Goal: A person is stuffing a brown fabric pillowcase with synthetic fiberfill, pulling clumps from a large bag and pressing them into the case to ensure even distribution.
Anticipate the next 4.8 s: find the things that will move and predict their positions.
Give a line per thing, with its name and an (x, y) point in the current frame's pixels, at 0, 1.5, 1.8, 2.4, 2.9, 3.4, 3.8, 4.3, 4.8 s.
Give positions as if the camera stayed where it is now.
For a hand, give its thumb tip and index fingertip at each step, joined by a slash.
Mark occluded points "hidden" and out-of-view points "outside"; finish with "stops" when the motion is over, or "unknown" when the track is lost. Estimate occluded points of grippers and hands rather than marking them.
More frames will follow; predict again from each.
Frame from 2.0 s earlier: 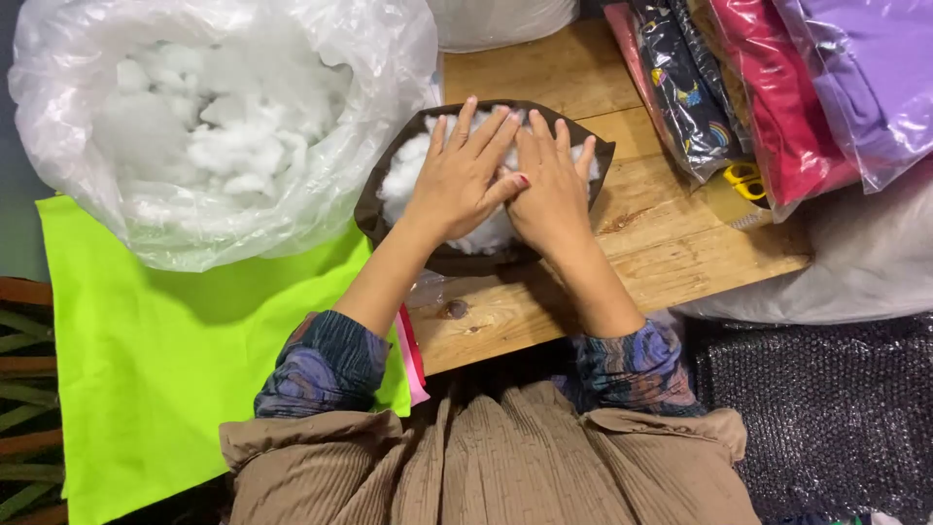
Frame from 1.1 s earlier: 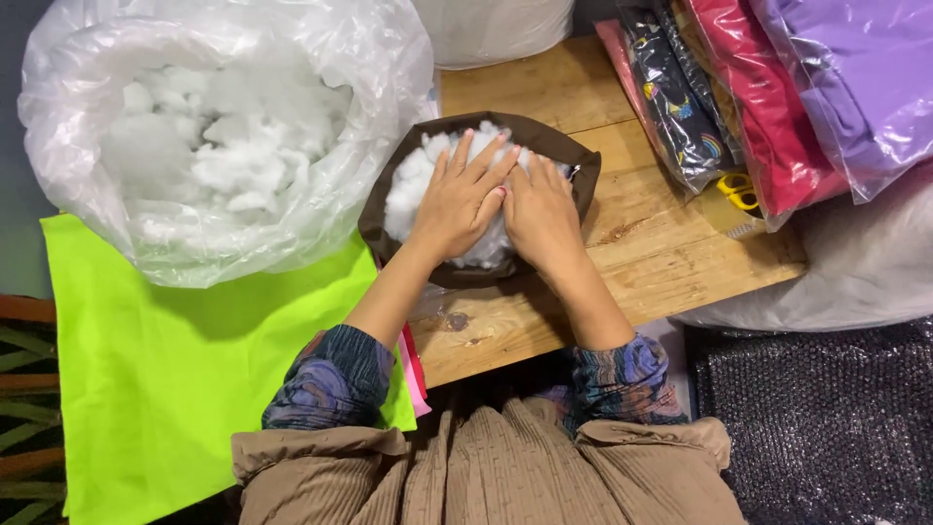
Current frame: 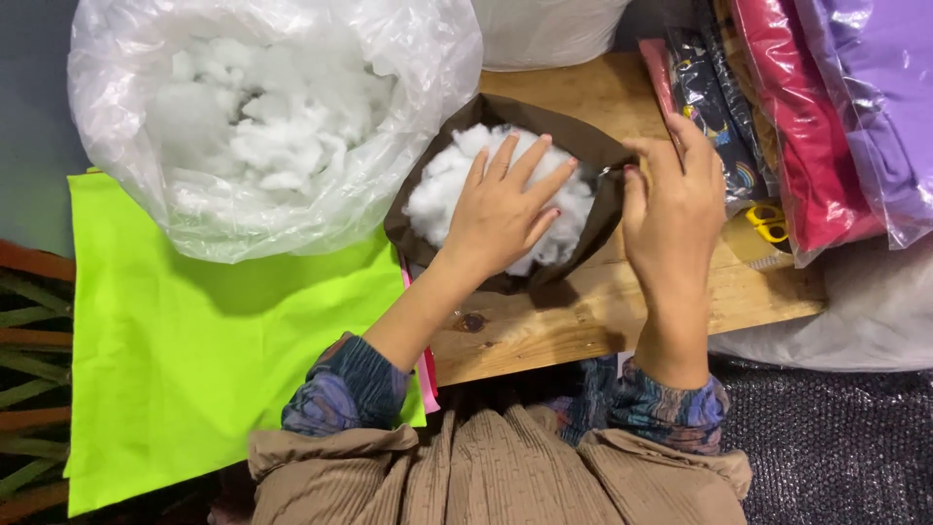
white fiberfill clump: hidden hidden hidden hidden (255, 129) (350, 84) (267, 105) (315, 116) (338, 78)
left hand: (557, 210)/(571, 165) (490, 186)/(480, 143) (492, 174)/(481, 131) (273, 169)/(246, 105) (211, 142)/(214, 133) (333, 88)/(311, 31) (261, 124)/(257, 79) (287, 138)/(290, 120) (344, 146)/(299, 50)
right hand: (631, 167)/(632, 146) (510, 171)/(513, 131) (521, 159)/(517, 122) (301, 179)/(268, 124) (293, 131)/(288, 114) (367, 94)/(376, 83) (266, 95)/(276, 55) (320, 112)/(328, 101) (351, 76)/(366, 77)

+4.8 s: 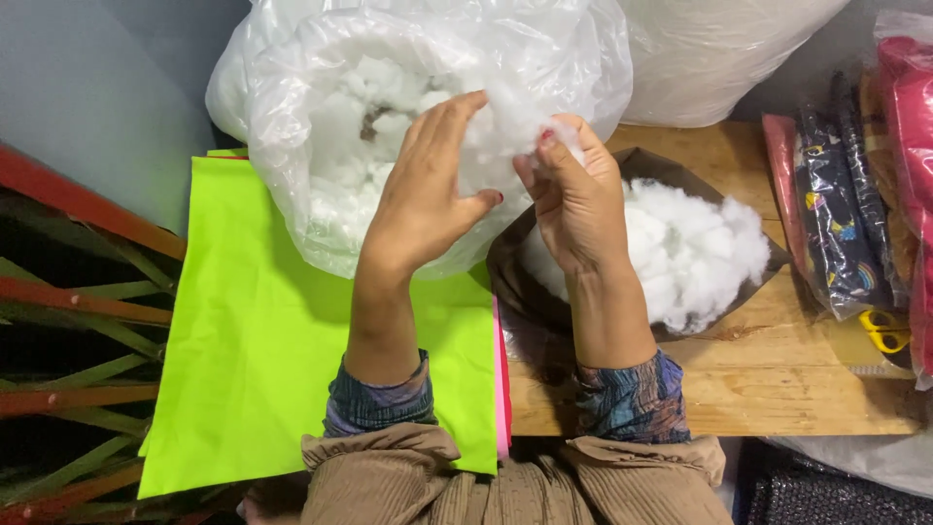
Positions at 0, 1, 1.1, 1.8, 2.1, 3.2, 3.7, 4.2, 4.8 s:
white fiberfill clump: (522, 134) (617, 183) (617, 191) (627, 230) (616, 208) (604, 210) (595, 214) (596, 216) (642, 260)
left hand: (499, 195)/(487, 99) (639, 204)/(597, 92) (625, 185)/(607, 115) (621, 183)/(626, 172) (638, 208)/(637, 198) (629, 225)/(635, 205) (630, 223)/(629, 218) (613, 235)/(604, 187) (659, 278)/(662, 236)
right hand: (539, 136)/(549, 138) (636, 213)/(648, 214) (635, 228)/(637, 225) (690, 247)/(696, 228) (824, 207)/(840, 187) (814, 240)/(819, 243) (769, 211)/(780, 217) (663, 240)/(652, 232) (687, 254)/(681, 249)

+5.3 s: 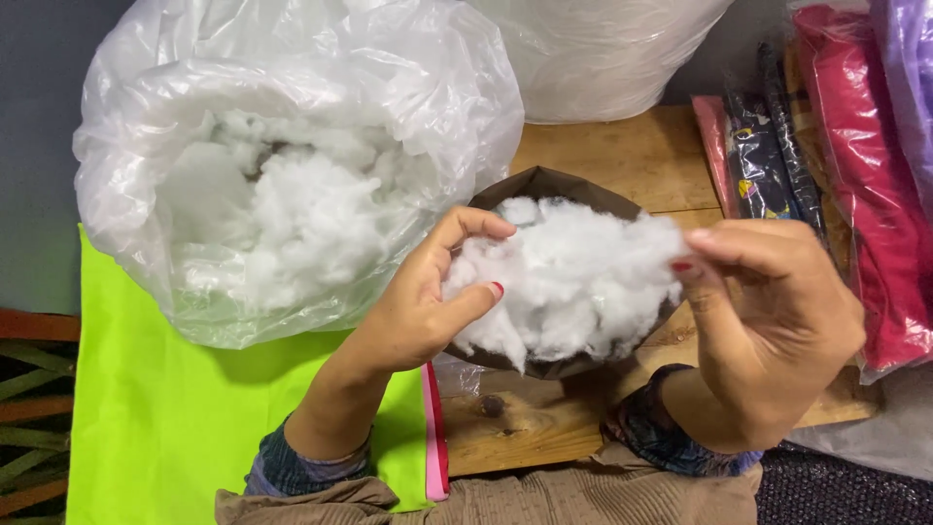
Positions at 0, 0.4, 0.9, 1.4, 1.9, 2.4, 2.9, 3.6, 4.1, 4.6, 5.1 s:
white fiberfill clump: (507, 277) (511, 298) (520, 290) (549, 279) (515, 294) (516, 298) (543, 295) (527, 298) (559, 281) (517, 319) (584, 322)
left hand: (489, 285)/(507, 235) (509, 305)/(519, 236) (524, 324)/(529, 236) (504, 295)/(513, 238) (503, 282)/(493, 217) (514, 313)/(536, 260) (497, 274)/(497, 218) (491, 314)/(532, 262) (486, 261)/(464, 267) (501, 307)/(505, 229) (483, 258)/(470, 240)
right hand: (678, 247)/(704, 239) (547, 307)/(528, 248) (564, 291)/(568, 291) (706, 225)/(767, 229) (577, 327)/(558, 261) (566, 301)/(558, 291) (623, 293)/(626, 282) (574, 321)/(565, 305) (660, 292)/(676, 272) (544, 356)/(525, 343) (673, 369)/(692, 351)

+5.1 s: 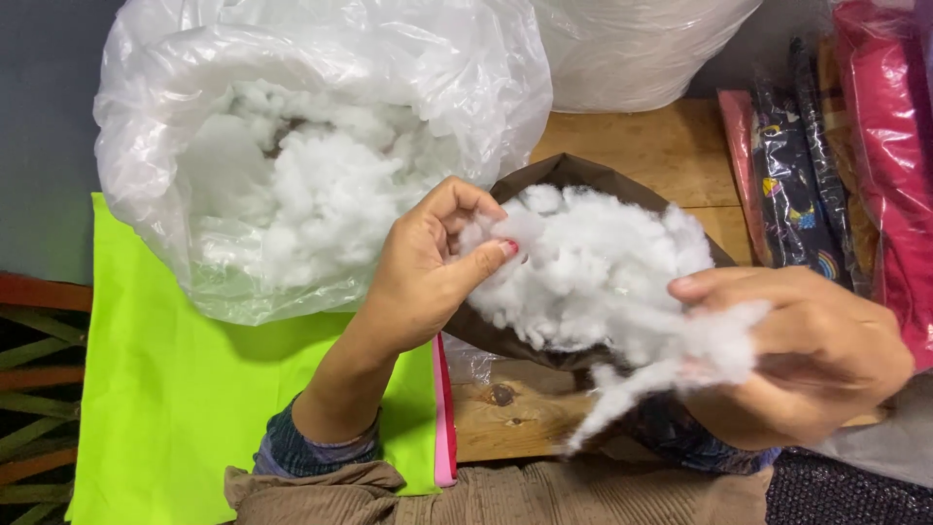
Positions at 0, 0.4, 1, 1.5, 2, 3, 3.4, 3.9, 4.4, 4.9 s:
white fiberfill clump: (612, 314) (559, 295) (584, 275) (552, 328) (591, 305) (600, 274) (598, 329) (566, 326) (565, 283) (581, 267)
left hand: (510, 244)/(497, 225) (516, 280)/(535, 253) (512, 258)/(500, 242) (519, 288)/(542, 228) (527, 295)/(550, 221) (501, 282)/(515, 203) (540, 275)/(528, 214) (545, 279)/(521, 235) (562, 361)/(554, 235) (548, 296)/(548, 245)
right hand: (701, 365)/(723, 347) (603, 324)/(609, 245) (679, 263)/(686, 261) (582, 345)/(564, 335) (657, 295)/(632, 291) (659, 262)/(668, 258) (621, 326)/(610, 318) (576, 323)/(556, 310) (595, 282)/(597, 272) (597, 274)/(603, 265)

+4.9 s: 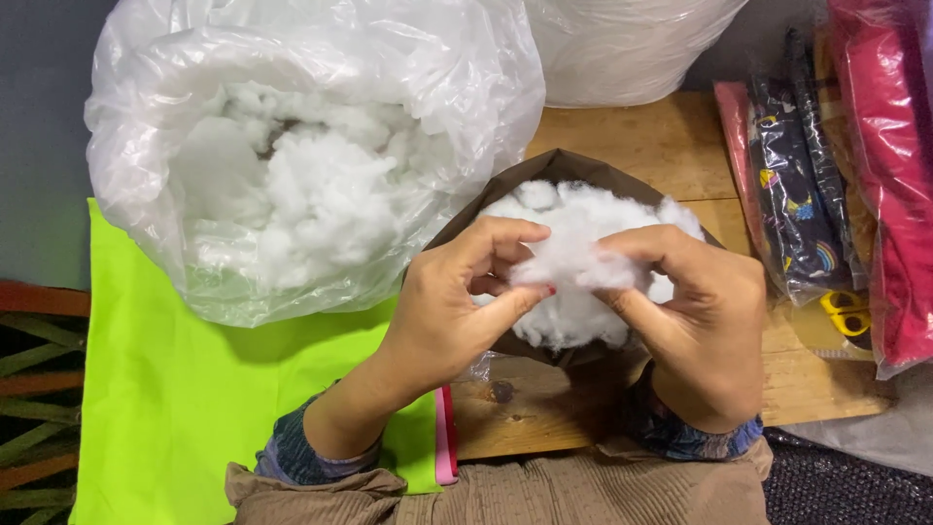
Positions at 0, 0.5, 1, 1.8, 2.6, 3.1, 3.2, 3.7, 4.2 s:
white fiberfill clump: (574, 262) (588, 246) (576, 258) hidden hidden hidden hidden hidden hidden
left hand: (542, 292)/(541, 241) (565, 303)/(533, 231) (547, 273)/(542, 269) (538, 282)/(553, 225) (545, 264)/(533, 217) (606, 267)/(593, 197) (596, 271)/(585, 210) (296, 186)/(256, 130) (322, 211)/(275, 131)
right hand: (590, 269)/(596, 260) (598, 240)/(615, 240) (593, 259)/(601, 249) (616, 255)/(605, 205) (541, 267)/(559, 222) (631, 295)/(650, 219) (613, 275)/(625, 207) (333, 258)/(313, 180) (376, 206)/(347, 176)

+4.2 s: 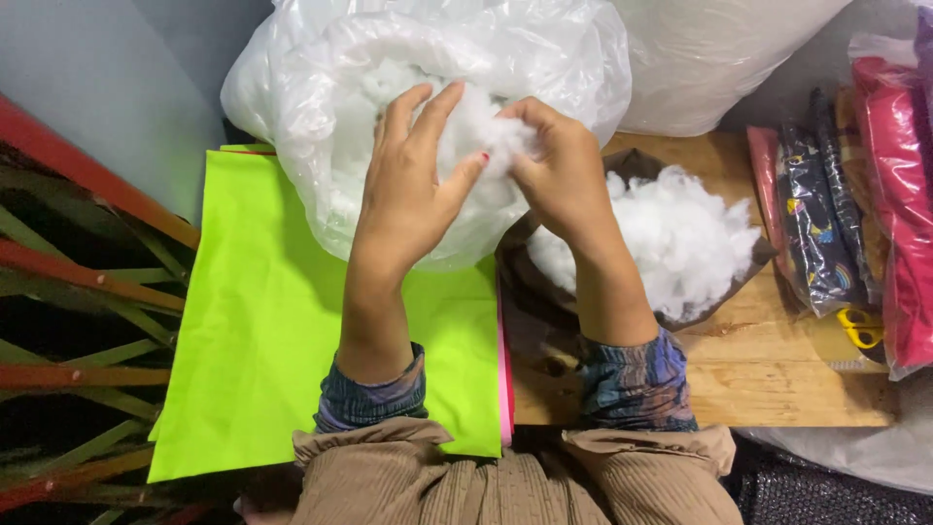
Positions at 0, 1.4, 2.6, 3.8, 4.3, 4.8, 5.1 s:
white fiberfill clump: (488, 139) (508, 145) (604, 171) (619, 223) (611, 213) (625, 221) (619, 215)
left hand: (478, 156)/(458, 87) (486, 109)/(489, 89) (597, 162)/(600, 153) (646, 215)/(645, 210) (638, 195)/(631, 198) (633, 186)/(637, 206) (625, 182)/(630, 199)
right hand: (514, 160)/(498, 133) (511, 185)/(510, 173) (586, 248)/(586, 230) (679, 220)/(683, 205) (668, 266)/(662, 257) (667, 265)/(677, 251) (801, 269)/(827, 258)

